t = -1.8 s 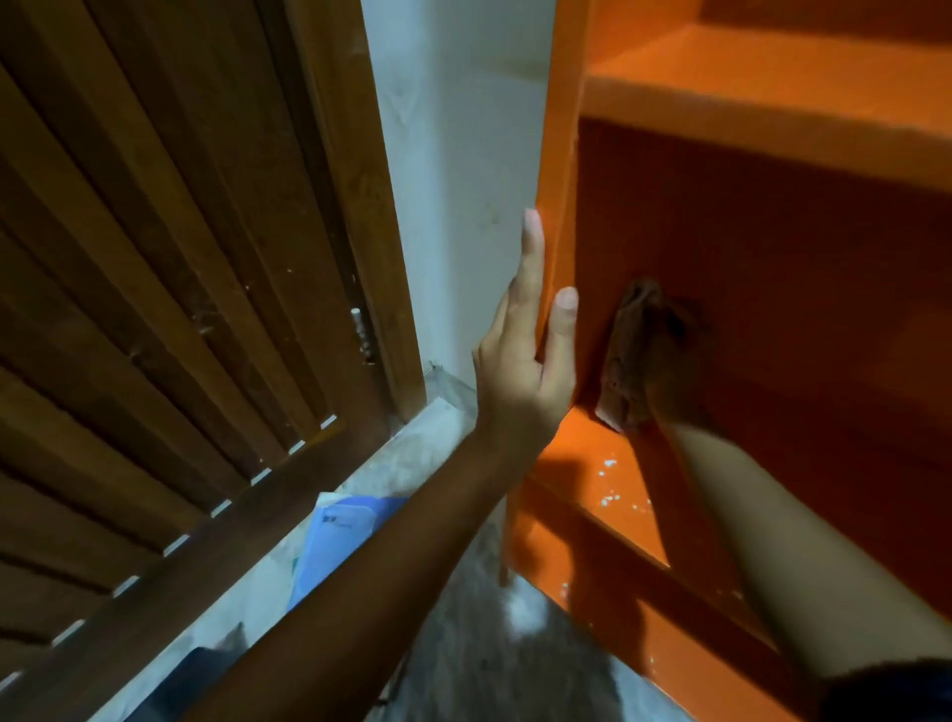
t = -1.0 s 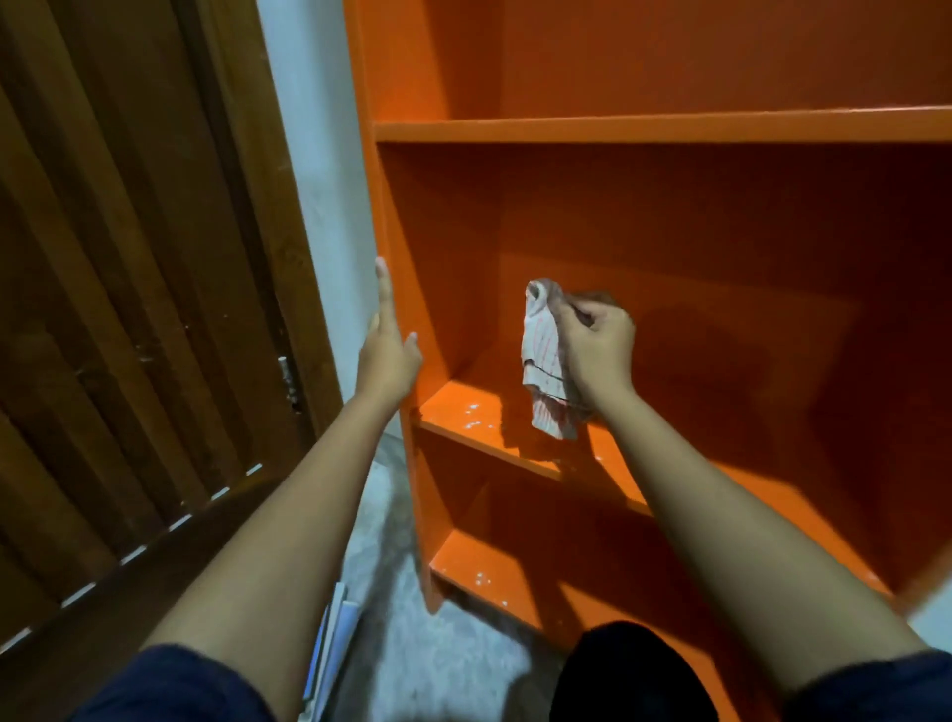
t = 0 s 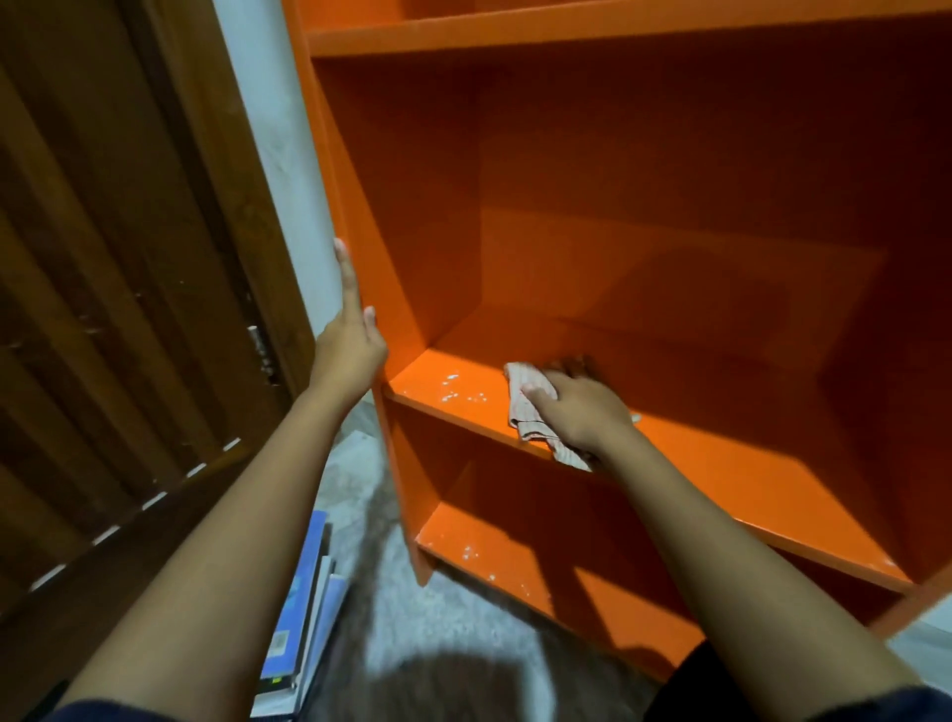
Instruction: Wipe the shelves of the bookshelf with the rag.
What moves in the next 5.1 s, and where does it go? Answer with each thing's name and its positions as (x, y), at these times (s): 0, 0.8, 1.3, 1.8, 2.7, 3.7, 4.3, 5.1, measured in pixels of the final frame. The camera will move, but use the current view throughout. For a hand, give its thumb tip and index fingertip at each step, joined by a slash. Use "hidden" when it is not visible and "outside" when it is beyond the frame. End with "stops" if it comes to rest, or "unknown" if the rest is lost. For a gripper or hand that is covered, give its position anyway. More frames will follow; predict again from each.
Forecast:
striped pale rag: (535, 411) (545, 390) (468, 380) (495, 440) (786, 538) (602, 453) (442, 403) (376, 425)
left hand: (372, 302)/(330, 241) (377, 304)/(331, 247) (419, 289)/(379, 234) (458, 302)/(421, 237) (544, 406)/(531, 376) (523, 411)/(519, 385) (386, 331)/(371, 283) (375, 325)/(346, 270)
right hand: (528, 381)/(535, 367) (540, 349)/(534, 356) (451, 353)/(453, 330) (478, 408)/(484, 397) (817, 498)/(830, 500) (619, 441)/(634, 444) (433, 395)/(465, 385) (372, 433)/(384, 427)

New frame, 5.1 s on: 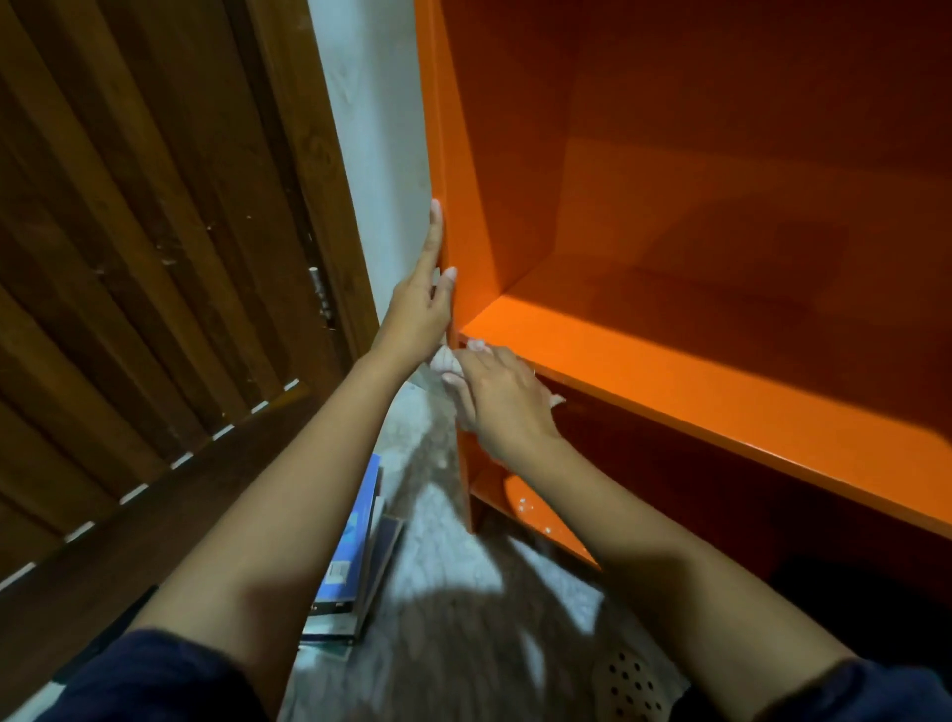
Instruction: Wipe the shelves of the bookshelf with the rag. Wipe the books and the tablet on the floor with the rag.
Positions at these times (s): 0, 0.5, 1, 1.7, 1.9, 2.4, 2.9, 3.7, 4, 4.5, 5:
striped pale rag: (454, 368) (556, 473) (629, 549) (501, 484) (487, 483) (472, 492) (457, 585) (365, 533) (350, 530) (349, 527) (340, 386)
blue math textbook: (350, 536) (350, 536) (350, 536) (350, 536) (350, 536) (350, 536) (350, 536) (312, 520) (310, 521) (306, 529) (255, 396)

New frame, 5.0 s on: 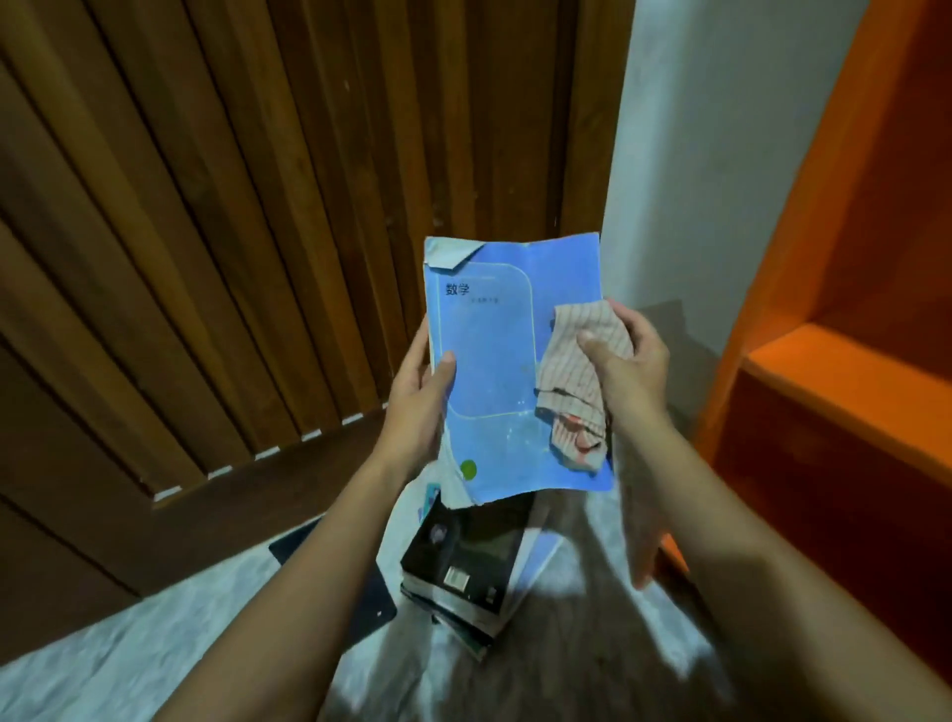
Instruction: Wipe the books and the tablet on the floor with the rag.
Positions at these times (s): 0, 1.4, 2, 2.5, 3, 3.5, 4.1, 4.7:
striped pale rag: (576, 381) (504, 281) (470, 328) (441, 398) (451, 419) (587, 380) (608, 400) (534, 422)
blue math textbook: (516, 366) (484, 344) (446, 293) (421, 291) (395, 295) (480, 309) (505, 346) (501, 335)
left hand: (452, 356)/(438, 316) (418, 297)/(396, 242) (403, 267)/(379, 219) (363, 264)/(334, 221) (344, 277)/(316, 242) (399, 267)/(383, 211) (419, 318)/(394, 274) (506, 274)/(445, 209)
right hand: (582, 339)/(599, 306) (512, 217)/(513, 188) (483, 296)/(482, 260) (457, 356)/(458, 313) (467, 391)/(458, 350) (602, 308)/(603, 288) (570, 343)/(578, 306) (496, 394)/(518, 321)

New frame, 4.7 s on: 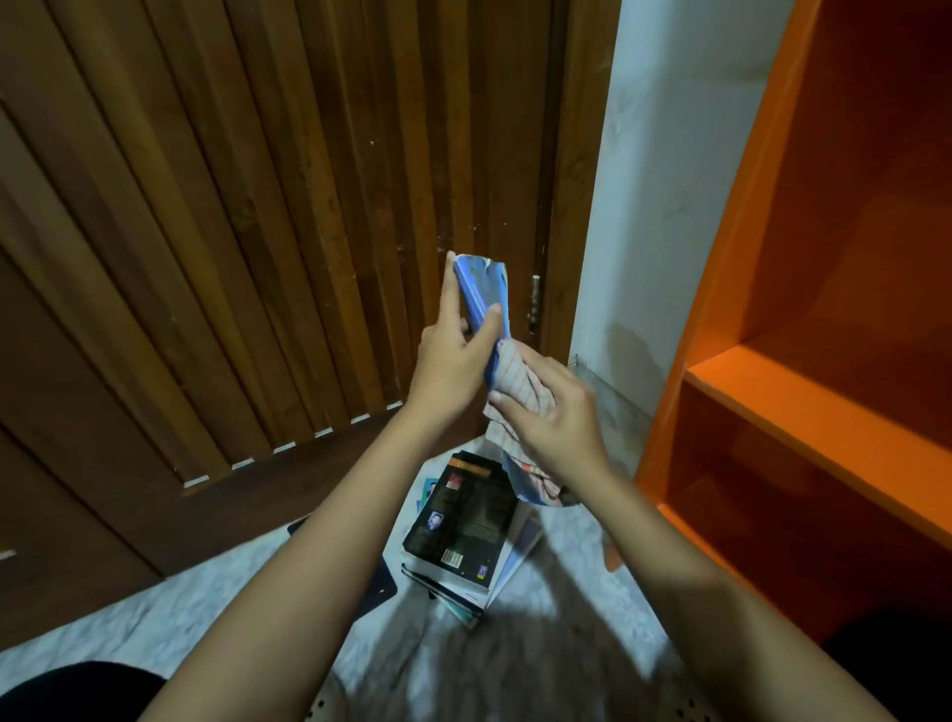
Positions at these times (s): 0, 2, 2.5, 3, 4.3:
striped pale rag: (519, 417) hidden hidden (855, 381) (798, 318)
blue math textbook: (495, 350) hidden hidden (736, 253) (774, 238)

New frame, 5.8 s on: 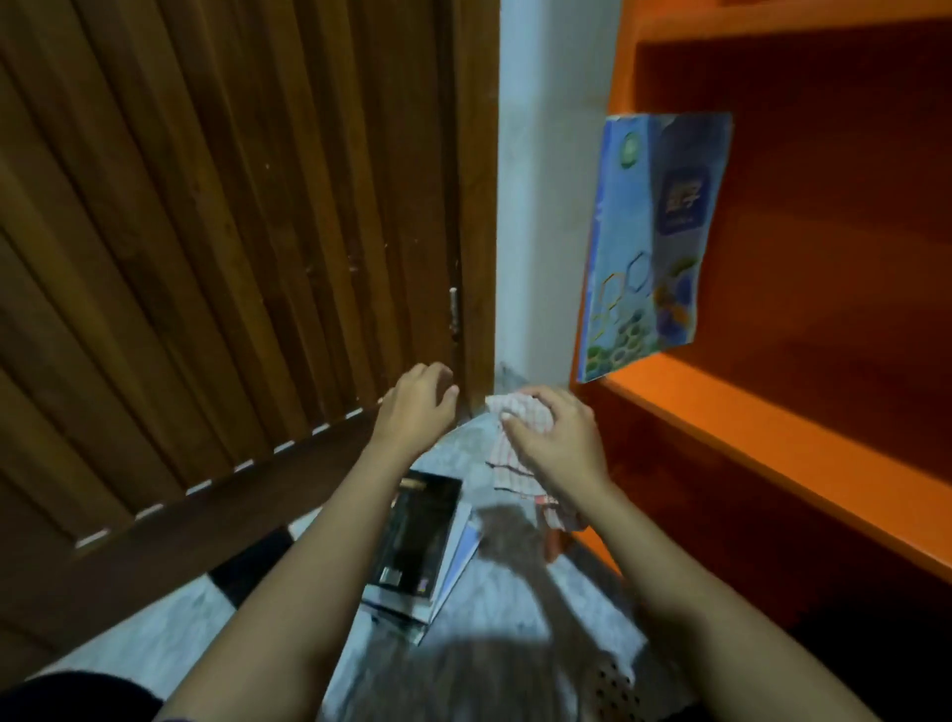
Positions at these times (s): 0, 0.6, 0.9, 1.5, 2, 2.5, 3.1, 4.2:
striped pale rag: (518, 447) (442, 565) (434, 570) (430, 554) (459, 492) (488, 417) (515, 276) (516, 456)
black Cyber Law book: (416, 533) (403, 520) (406, 524) (403, 503) (418, 443) (414, 361) (475, 346) (470, 346)
left hand: (457, 383)/(451, 368) (374, 524)/(363, 515) (383, 532)/(374, 523) (377, 508)/(364, 497) (395, 451)/(388, 438) (375, 341)/(358, 309) (430, 291)/(412, 223) (419, 324)/(397, 285)
right hand: (504, 414)/(512, 400) (434, 536)/(440, 525) (422, 537)/(433, 521) (429, 533)/(441, 503) (449, 464)/(470, 441) (486, 379)/(497, 345) (533, 210)/(536, 189) (526, 420)/(530, 402)

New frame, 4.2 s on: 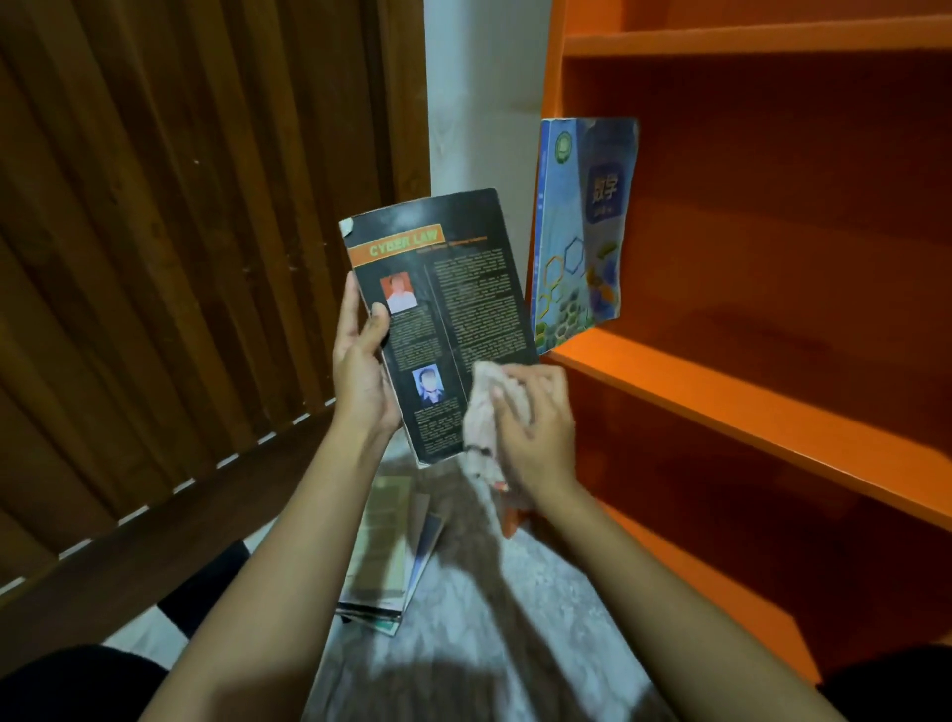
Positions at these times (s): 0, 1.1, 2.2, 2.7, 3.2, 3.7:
striped pale rag: (488, 421) (523, 476) (502, 327) (494, 367) (430, 441) (530, 418)
black Cyber Law book: (442, 325) (457, 376) (469, 401) (426, 360) (405, 323) (433, 373)
left hand: (388, 310)/(361, 276) (436, 346)/(415, 302) (392, 308)/(375, 272) (350, 277)/(334, 254) (309, 273)/(287, 256) (348, 273)/(341, 247)
right hand: (495, 388)/(495, 373) (479, 423)/(483, 367) (514, 279)/(511, 272) (506, 333)/(504, 328) (433, 417)/(430, 404) (516, 353)/(519, 315)

